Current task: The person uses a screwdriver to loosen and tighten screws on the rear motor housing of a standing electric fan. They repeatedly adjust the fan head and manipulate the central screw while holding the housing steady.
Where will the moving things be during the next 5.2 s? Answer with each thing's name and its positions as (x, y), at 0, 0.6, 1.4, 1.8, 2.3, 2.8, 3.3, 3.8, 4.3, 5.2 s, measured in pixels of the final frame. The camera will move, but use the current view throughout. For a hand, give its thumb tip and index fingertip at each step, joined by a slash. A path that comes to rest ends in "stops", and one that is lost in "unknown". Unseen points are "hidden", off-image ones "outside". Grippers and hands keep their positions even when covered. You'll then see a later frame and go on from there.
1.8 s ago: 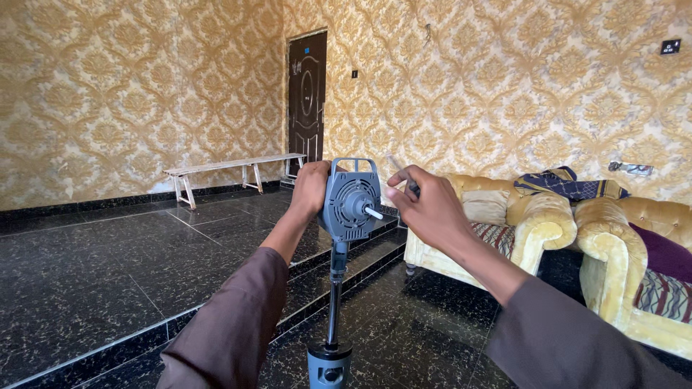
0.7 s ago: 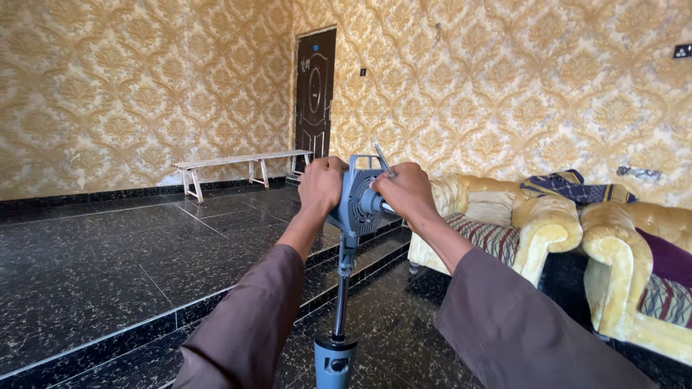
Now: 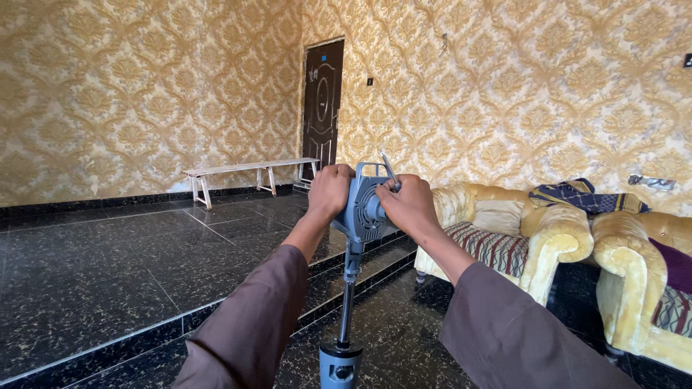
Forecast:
grey-blue standing fan: (363, 207) (362, 208) (354, 198) (342, 200) (342, 197) (342, 197) (340, 200) (339, 196) (338, 197) (344, 200)
black-handled screwdriver: (394, 178) (386, 175) (464, 217) (436, 258) (412, 247) (404, 241) (406, 244) (390, 242) (377, 250) (404, 206)
small silver screw: hidden hidden hidden (397, 248) (375, 239) (369, 232) (382, 227) (364, 228) (360, 233) (385, 188)
left hand: (343, 165)/(353, 174) (341, 166)/(352, 172) (331, 201)/(300, 183) (340, 222)/(330, 214) (339, 221)/(336, 222) (341, 222)/(310, 205) (343, 228)/(310, 189) (344, 222)/(315, 187) (348, 218)/(315, 190) (354, 222)/(316, 188)
right hand: (378, 189)/(386, 197) (376, 189)/(389, 198) (427, 219)/(429, 229) (402, 253)/(399, 259) (382, 239)/(378, 247) (375, 235)/(372, 242) (389, 230)/(381, 229) (372, 230)/(365, 232) (369, 234)/(361, 236) (390, 192)/(385, 194)

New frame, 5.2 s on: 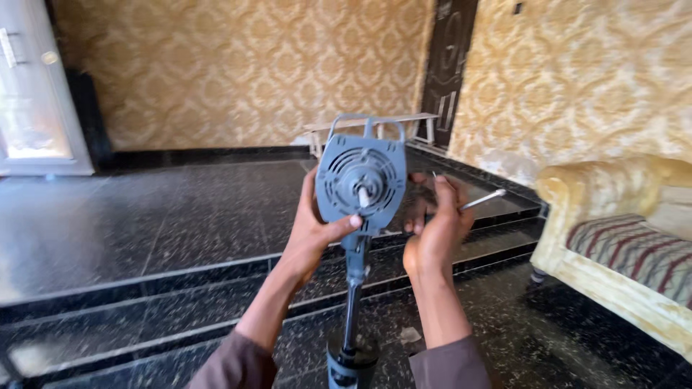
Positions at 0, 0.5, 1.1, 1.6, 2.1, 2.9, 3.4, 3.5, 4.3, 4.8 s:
grey-blue standing fan: (361, 186) (353, 177) (356, 181) (357, 179) (352, 179) (352, 174) (351, 172) (351, 172) (358, 173) (362, 175)
black-handled screwdriver: (463, 207) (426, 134) (428, 146) (432, 139) (430, 138) (425, 123) (420, 114) (423, 117) (431, 128) (437, 138)
small silver screw: (435, 174) (400, 106) (396, 110) (397, 111) (407, 102) (397, 96) (392, 90) (394, 91) (402, 97) (410, 108)
left hand: (363, 223)/(330, 163) (348, 214)/(327, 163) (346, 221)/(317, 158) (349, 219)/(317, 162) (343, 214)/(332, 170) (372, 225)/(346, 182) (366, 219)/(345, 179) (367, 219)/(343, 177) (372, 220)/(337, 171) (374, 221)/(329, 168)
right hand: (442, 181)/(434, 184) (399, 111)/(395, 120) (403, 116)/(398, 119) (403, 115)/(397, 119) (414, 108)/(408, 118) (403, 101)/(400, 107) (396, 94)/(393, 101) (398, 95)/(394, 100) (405, 105)/(400, 109) (413, 114)/(408, 120)

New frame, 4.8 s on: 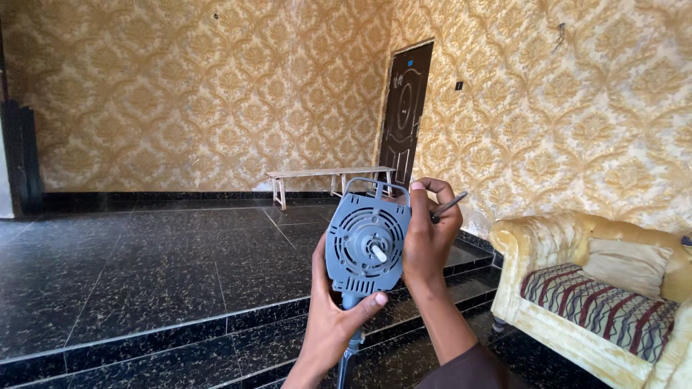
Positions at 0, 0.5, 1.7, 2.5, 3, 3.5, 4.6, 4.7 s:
black-handled screwdriver: (440, 210) (434, 208) (420, 224) (404, 221) (402, 225) (401, 224) (463, 211) (452, 217)
small silver screw: (413, 180) (403, 178) (380, 221) (376, 218) (377, 220) (368, 218) (373, 222) (373, 222)
right hand: (417, 187)/(412, 191) (407, 186)/(401, 188) (379, 229)/(386, 233) (382, 231)/(393, 226) (384, 231)/(391, 224) (370, 227)/(385, 215) (451, 236)/(454, 207) (452, 236)/(442, 212)

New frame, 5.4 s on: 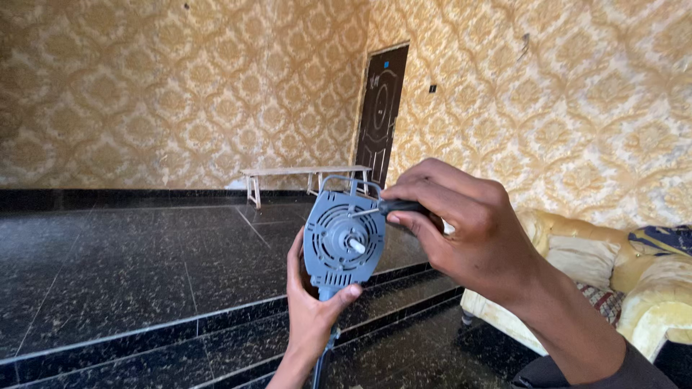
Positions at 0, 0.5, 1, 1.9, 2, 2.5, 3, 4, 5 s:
black-handled screwdriver: (393, 207) (385, 211) (383, 213) (375, 213) (375, 214) (375, 217) (373, 218) (369, 221) (379, 202)
right hand: (395, 223)/(388, 204) (392, 222)/(381, 207) (386, 226)/(375, 208) (380, 226)/(368, 213) (381, 229)/(369, 214) (403, 230)/(375, 222) (389, 233)/(373, 218) (338, 223)/(332, 209) (353, 217)/(361, 195)

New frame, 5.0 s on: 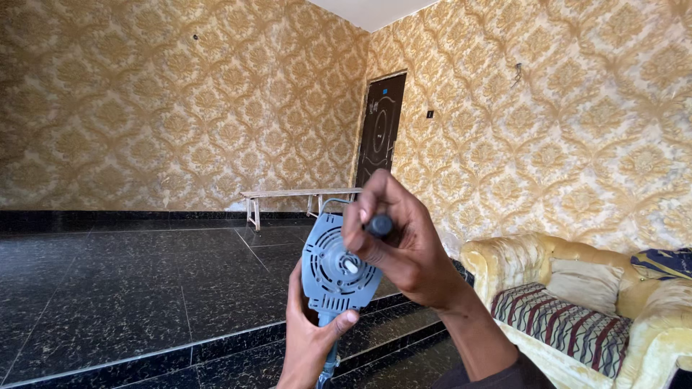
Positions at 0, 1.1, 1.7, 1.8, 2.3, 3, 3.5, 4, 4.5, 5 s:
grey-blue standing fan: (339, 266) (356, 275) (345, 263) (340, 258) (332, 256) (328, 254) (327, 254) (328, 255) (330, 254) (338, 254)
black-handled screwdriver: (378, 225) (331, 241) (319, 247) (318, 244) (315, 229) (305, 228) (305, 224) (311, 212) (319, 222) (312, 211)
left hand: (358, 313)/(308, 259) (337, 250)/(328, 230) (321, 255)/(314, 235) (325, 255)/(311, 245) (313, 225)/(309, 233) (293, 211)/(278, 232) (297, 208)/(285, 227) (308, 212)/(305, 197) (311, 215)/(307, 220) (319, 225)/(314, 205)
right hand: (355, 238)/(362, 217) (331, 266)/(329, 236) (368, 224)/(339, 224) (362, 221)/(347, 213) (346, 222)/(332, 234) (341, 221)/(327, 229) (343, 221)/(327, 222) (342, 219)/(328, 220) (345, 219)/(327, 227) (379, 215)/(362, 190)

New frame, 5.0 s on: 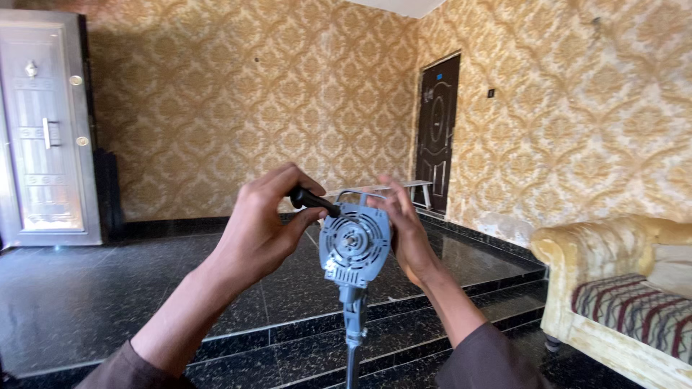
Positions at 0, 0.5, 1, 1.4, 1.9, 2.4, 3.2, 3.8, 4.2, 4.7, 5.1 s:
grey-blue standing fan: (355, 242) (345, 248) (346, 244) (345, 246) (345, 250) (342, 253) (351, 252) (353, 246) (351, 248) (344, 219) (360, 176)
black-handled screwdriver: (317, 202) (324, 210) (322, 211) (321, 199) (319, 207) (312, 196) (350, 204) (374, 209) (368, 218) (381, 213) (367, 172)
left hand: (324, 215)/(318, 197) (332, 226)/(336, 204) (326, 214)/(328, 202) (317, 210)/(328, 167) (330, 215)/(331, 171) (329, 206)/(323, 172) (343, 206)/(360, 223) (349, 207)/(361, 221) (331, 226)/(338, 197) (335, 219)/(352, 195) (359, 196)/(369, 159)
right hand: (390, 203)/(379, 180) (346, 227)/(330, 215) (339, 224)/(328, 213) (348, 216)/(334, 207) (336, 228)/(332, 216) (339, 221)/(321, 186) (361, 229)/(344, 212) (419, 207)/(397, 210) (374, 221)/(387, 224) (405, 229)/(400, 214) (373, 191)/(372, 176)

